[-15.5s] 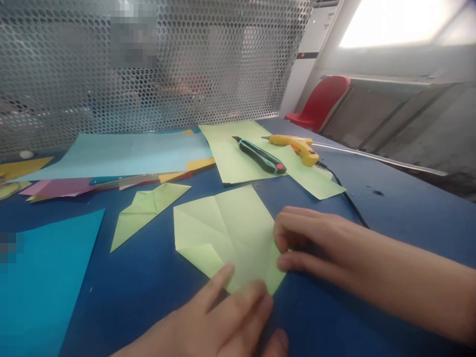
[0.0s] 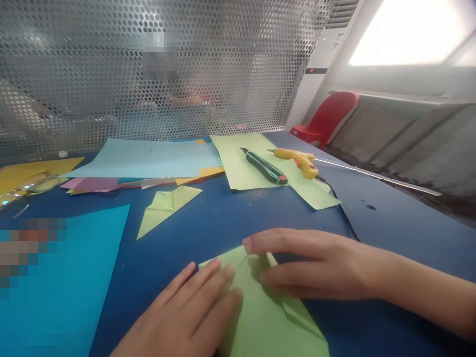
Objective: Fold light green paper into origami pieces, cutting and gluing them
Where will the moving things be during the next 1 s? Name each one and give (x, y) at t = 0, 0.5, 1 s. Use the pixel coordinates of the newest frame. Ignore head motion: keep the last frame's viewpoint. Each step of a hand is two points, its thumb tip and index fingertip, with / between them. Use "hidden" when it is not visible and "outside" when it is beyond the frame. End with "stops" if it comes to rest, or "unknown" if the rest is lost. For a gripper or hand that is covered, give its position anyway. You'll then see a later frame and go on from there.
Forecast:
large creased light green origami paper: (260, 307) (240, 297) (237, 292)
right hand: (278, 283)/(263, 286) outside/(274, 291) outside/(255, 286)

